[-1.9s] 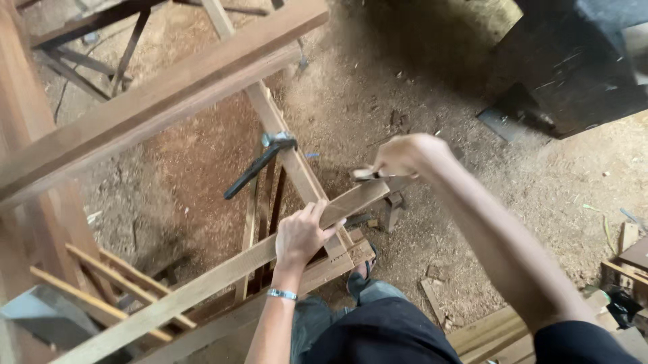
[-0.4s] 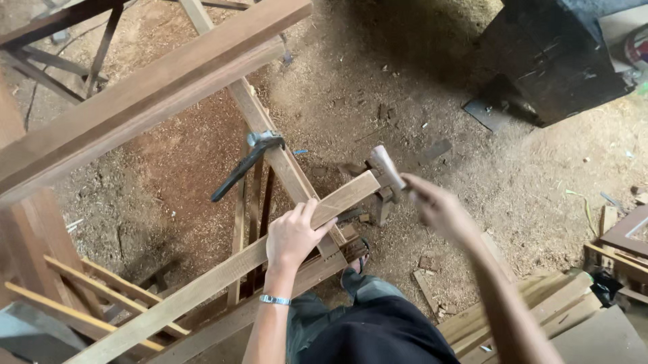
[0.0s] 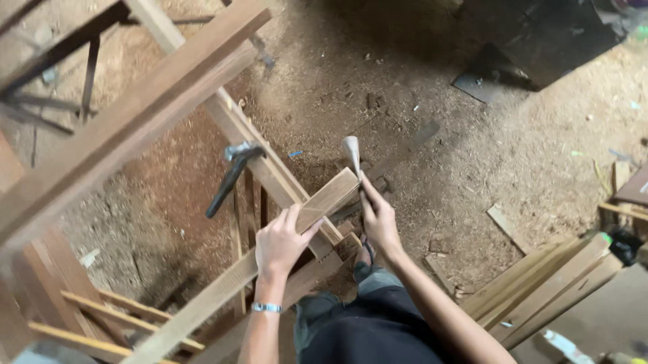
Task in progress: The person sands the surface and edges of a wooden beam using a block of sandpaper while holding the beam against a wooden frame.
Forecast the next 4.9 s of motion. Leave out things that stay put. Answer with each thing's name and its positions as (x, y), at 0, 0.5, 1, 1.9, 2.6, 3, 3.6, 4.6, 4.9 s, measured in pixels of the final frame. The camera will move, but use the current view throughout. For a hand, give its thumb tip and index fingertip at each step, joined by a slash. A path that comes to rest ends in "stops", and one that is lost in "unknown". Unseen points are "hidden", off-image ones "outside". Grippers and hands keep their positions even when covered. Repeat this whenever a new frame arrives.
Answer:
long pale wooden beam: (231, 280) (246, 274) (233, 287) (216, 295) outside outside outside (106, 357) outside
sandpaper block with dark handle: (354, 162) (373, 181) (339, 198) (320, 210) (341, 174) (328, 175) (246, 240) (286, 198) (209, 278)
left hand: (322, 223)/(300, 208) (322, 224)/(299, 209) (323, 225)/(298, 206) (314, 233)/(297, 214) (197, 325)/(159, 307) (150, 353)/(113, 340) (145, 346)/(125, 338) (153, 348)/(124, 335) (149, 350)/(120, 345)
right hand: (365, 197)/(365, 174) (391, 203)/(383, 187) (361, 238)/(353, 212) (355, 236)/(327, 212) (354, 205)/(346, 174) (336, 206)/(333, 171) (230, 263)/(245, 229) (279, 224)/(297, 197) (225, 302)/(231, 274)

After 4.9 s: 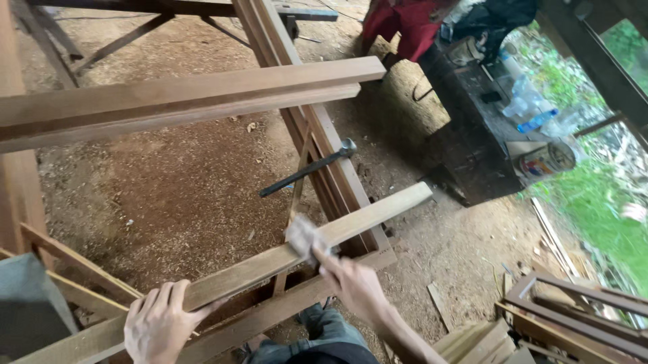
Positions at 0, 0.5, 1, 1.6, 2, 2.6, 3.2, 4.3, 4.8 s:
long pale wooden beam: (209, 288) (196, 293) (173, 301) (165, 303) (165, 303) (165, 303) (277, 231) (280, 238) (244, 255)
sandpaper block with dark handle: (306, 241) (378, 198) (391, 206) (259, 258) (265, 256) (266, 246) (233, 243) (304, 233) (218, 256)
left hand: (220, 297)/(184, 284) (224, 299)/(187, 284) (230, 292)/(192, 276) (255, 294)/(241, 283) (285, 282)/(261, 252) (284, 290)/(266, 253) (244, 271)/(267, 288) (300, 279)/(289, 248) (205, 308)/(192, 288)
right hand: (326, 264)/(324, 245) (380, 217)/(368, 220) (397, 232)/(397, 214) (279, 293)/(277, 255) (294, 301)/(294, 280) (327, 231)/(314, 230) (330, 186)/(328, 188) stops

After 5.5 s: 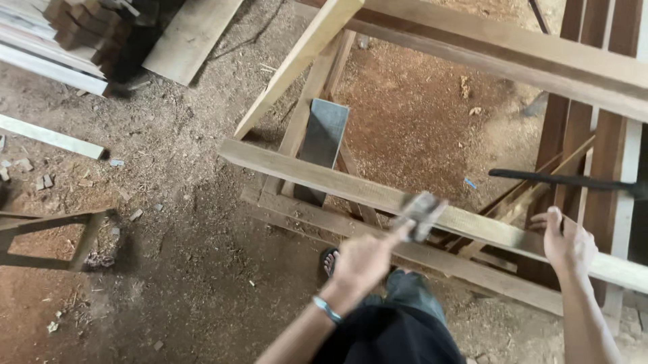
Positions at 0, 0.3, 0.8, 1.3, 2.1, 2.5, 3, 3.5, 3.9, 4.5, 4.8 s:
long pale wooden beam: (443, 217) (434, 214) (436, 217) (428, 212) (422, 207) (411, 205) (423, 213) (418, 205) (425, 211) (435, 218) (429, 209)
sandpaper block with dark handle: (418, 216) (258, 159) (254, 155) (257, 155) (356, 182) (286, 155) (281, 161) (285, 152) (225, 144) (281, 169) (359, 194)
left hand: (377, 245)/(392, 221) (279, 198)/(271, 170) (274, 194)/(267, 175) (256, 202)/(252, 161) (334, 220)/(339, 208) (276, 199)/(275, 166) (284, 193)/(280, 167) (278, 197)/(281, 160) (243, 191)/(231, 154) (287, 218)/(277, 181) (335, 230)/(342, 203)
right hand: (555, 211)/(539, 225) (558, 217)/(545, 228) (563, 222)/(550, 232) (570, 224)/(554, 230) (566, 215)/(549, 224) (562, 218)/(546, 222) (561, 220)/(549, 229) (569, 218)/(552, 228) (569, 221)/(553, 226) (510, 228)/(524, 226) (455, 218)/(475, 201)

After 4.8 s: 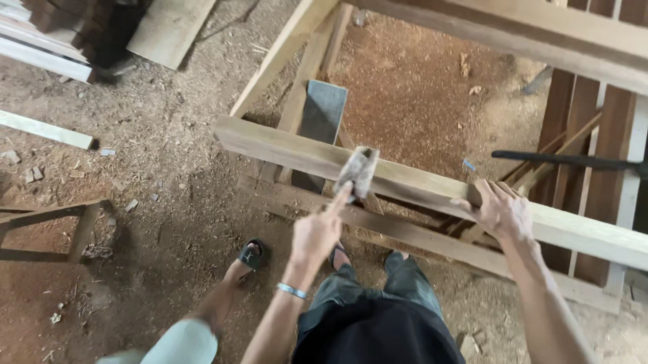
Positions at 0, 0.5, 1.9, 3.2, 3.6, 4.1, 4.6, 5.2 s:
long pale wooden beam: (430, 190) (428, 182) (438, 180) (457, 182) (465, 186) (467, 176) (467, 176) (455, 180)
sandpaper block with dark handle: (356, 174) (360, 155) (239, 113) (368, 157) (355, 160) (407, 189) (434, 196) (475, 213)
left hand: (331, 212)/(339, 183) (323, 194)/(334, 160) (262, 163)/(241, 130) (342, 200)/(347, 163) (343, 205)/(344, 171) (392, 234)/(397, 193) (393, 181)/(384, 151) (388, 186)/(370, 147)
right hand: (455, 200)/(476, 182) (458, 185)/(476, 169) (459, 184)/(478, 175) (455, 191)/(479, 180) (446, 204)/(473, 185) (422, 211)/(406, 210) (428, 207)/(411, 215) (468, 221)/(450, 227)

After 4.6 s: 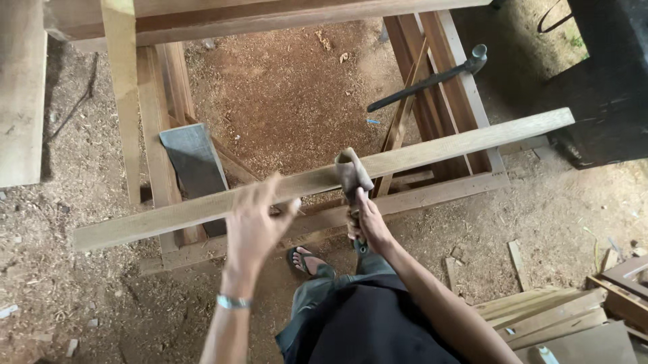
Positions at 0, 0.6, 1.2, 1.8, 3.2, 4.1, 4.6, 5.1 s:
long pale wooden beam: (329, 178) (342, 174) (357, 167) (397, 163) (440, 166) (420, 149) (406, 160) (422, 158)
sandpaper block with dark handle: (354, 182) (393, 174) (405, 170) (502, 147) (592, 140) (476, 163) (492, 158) (477, 155)
left hand: (304, 200)/(283, 179) (309, 201)/(275, 178) (310, 194)/(272, 177) (292, 198)/(266, 182) (313, 200)/(306, 184) (386, 186)/(349, 160) (417, 180)/(399, 157) (414, 179)/(398, 156)
right hand: (356, 194)/(347, 208) (393, 184)/(383, 197) (426, 184)/(417, 183) (497, 163)/(487, 165) (582, 153)/(572, 157) (479, 170)/(467, 183) (485, 167)/(470, 182) (481, 163)/(470, 183)

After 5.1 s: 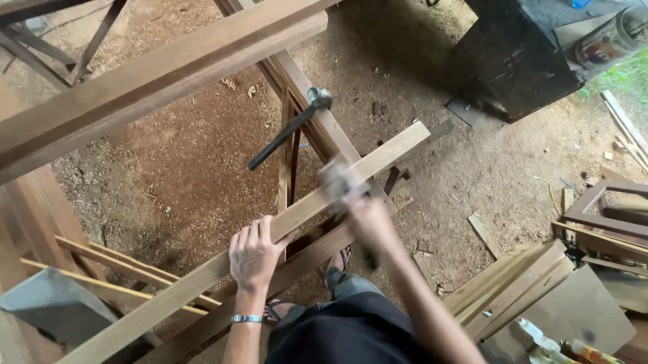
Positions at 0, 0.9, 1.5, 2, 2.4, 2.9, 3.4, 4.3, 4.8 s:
long pale wooden beam: (233, 258) (243, 248) (240, 251) (259, 236) (289, 228) (283, 235) (272, 238) (264, 241) (259, 253)
sandpaper block with dark handle: (345, 186) (363, 173) (319, 203) (324, 197) (384, 167) (349, 195) (360, 187) (428, 145) (431, 151)
right hand: (350, 194)/(348, 216) (358, 185)/(352, 204) (330, 208)/(328, 229) (342, 199)/(342, 220) (393, 178)/(386, 197) (367, 199)/(364, 221) (376, 189)/(373, 212) (422, 160)/(415, 176) (428, 157)/(423, 178)

